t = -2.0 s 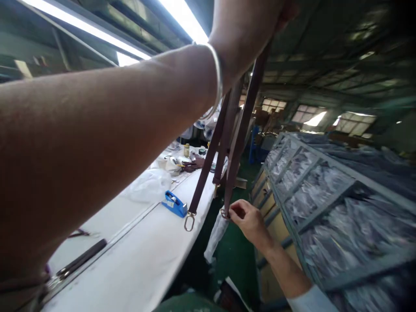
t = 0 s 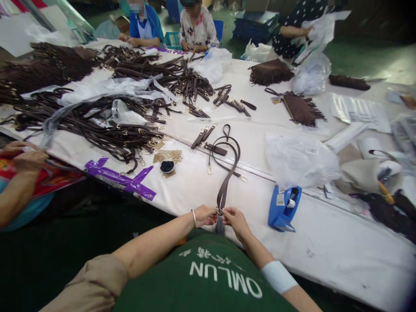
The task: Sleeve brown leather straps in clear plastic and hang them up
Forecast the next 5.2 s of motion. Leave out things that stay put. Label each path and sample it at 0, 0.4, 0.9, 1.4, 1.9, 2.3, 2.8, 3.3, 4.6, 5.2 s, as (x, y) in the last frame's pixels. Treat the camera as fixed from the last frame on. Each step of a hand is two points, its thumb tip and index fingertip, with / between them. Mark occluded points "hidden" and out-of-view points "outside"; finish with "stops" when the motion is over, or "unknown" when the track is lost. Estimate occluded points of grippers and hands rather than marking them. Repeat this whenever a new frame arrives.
brown leather strap with metal clasps: (230, 173) (232, 168) (234, 168) (234, 167) (232, 168) (231, 170) (227, 166) stops
long clear plastic sleeve: (220, 226) (220, 221) (222, 217) (221, 215) (218, 215) (218, 216) (218, 217) (218, 216) stops
left hand: (224, 212)/(220, 217) (224, 208)/(219, 212) (225, 206)/(220, 211) (226, 205)/(220, 210) (223, 203)/(219, 209) (225, 201)/(218, 204) (220, 206)/(219, 206) (217, 203)/(219, 200) (220, 206)/(219, 206) (221, 207)/(221, 206)
right hand: (223, 210)/(224, 212) (221, 208)/(224, 209) (224, 202)/(228, 210) (225, 203)/(229, 211) (225, 206)/(226, 214) (223, 206)/(225, 214) (223, 204)/(225, 211) (224, 202)/(226, 208) (224, 203)/(224, 203) (223, 201)/(226, 206)

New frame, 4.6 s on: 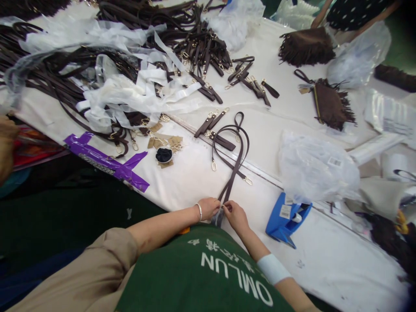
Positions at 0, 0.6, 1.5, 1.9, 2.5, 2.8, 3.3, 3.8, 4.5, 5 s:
brown leather strap with metal clasps: (237, 166) (237, 166) (239, 169) (238, 168) (239, 168) (238, 167) (241, 162) (243, 162) (247, 174) (237, 186)
long clear plastic sleeve: (218, 218) (218, 218) (221, 218) (220, 217) (219, 216) (219, 216) (219, 215) (220, 217) (230, 232) (225, 249)
left hand: (219, 210)/(219, 210) (221, 211)/(220, 209) (223, 209)/(223, 209) (221, 204)/(222, 204) (220, 207)/(219, 205) (219, 207)/(218, 207) (220, 202)/(219, 204) (230, 189)/(224, 189) (238, 212)/(235, 212) unknown
right hand: (224, 208)/(225, 207) (224, 206)/(226, 211) (227, 204)/(228, 208) (228, 208)/(228, 211) (229, 203)/(229, 206) (225, 206)/(222, 202) (226, 205)/(223, 202) (226, 206)/(225, 207) (239, 217)/(237, 219) unknown

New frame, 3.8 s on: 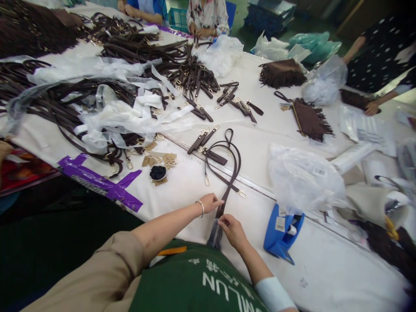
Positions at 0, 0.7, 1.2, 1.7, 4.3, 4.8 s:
brown leather strap with metal clasps: (234, 176) (238, 188) (227, 201) (208, 224) hidden hidden
long clear plastic sleeve: (215, 234) (224, 250) (218, 270) (208, 301) hidden hidden
left hand: (224, 204)/(218, 205) (233, 228)/(229, 228) unknown
right hand: (220, 223)/(220, 224) (232, 234)/(231, 236) unknown

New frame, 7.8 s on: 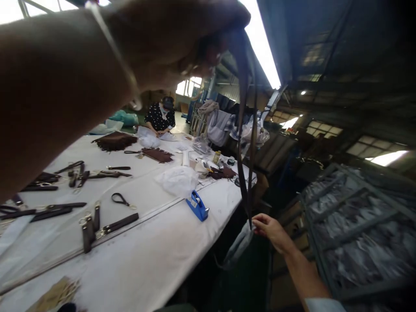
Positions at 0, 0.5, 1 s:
brown leather strap with metal clasps: hidden (303, 133) (309, 113)
long clear plastic sleeve: (238, 246) (239, 226) (242, 223)
right hand: (251, 221)/(252, 221) (278, 184)/(275, 181) (275, 167)/(270, 164)

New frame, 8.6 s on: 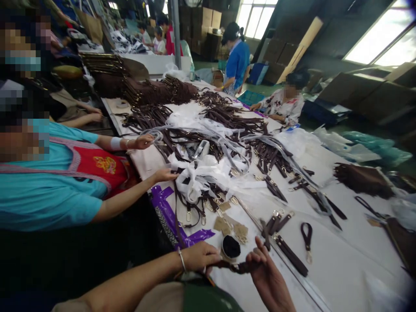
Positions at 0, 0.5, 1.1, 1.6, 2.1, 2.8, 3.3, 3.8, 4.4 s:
brown leather strap with metal clasps: (228, 266) (225, 288) (244, 287) outside outside outside outside outside outside
left hand: (219, 260)/(219, 269) (203, 228)/(201, 230) (252, 268)/(252, 257) outside outside outside outside outside outside
right hand: (264, 250)/(257, 238) (263, 266)/(260, 255) (265, 273)/(256, 266) outside/(299, 286) outside/(305, 311) outside unknown

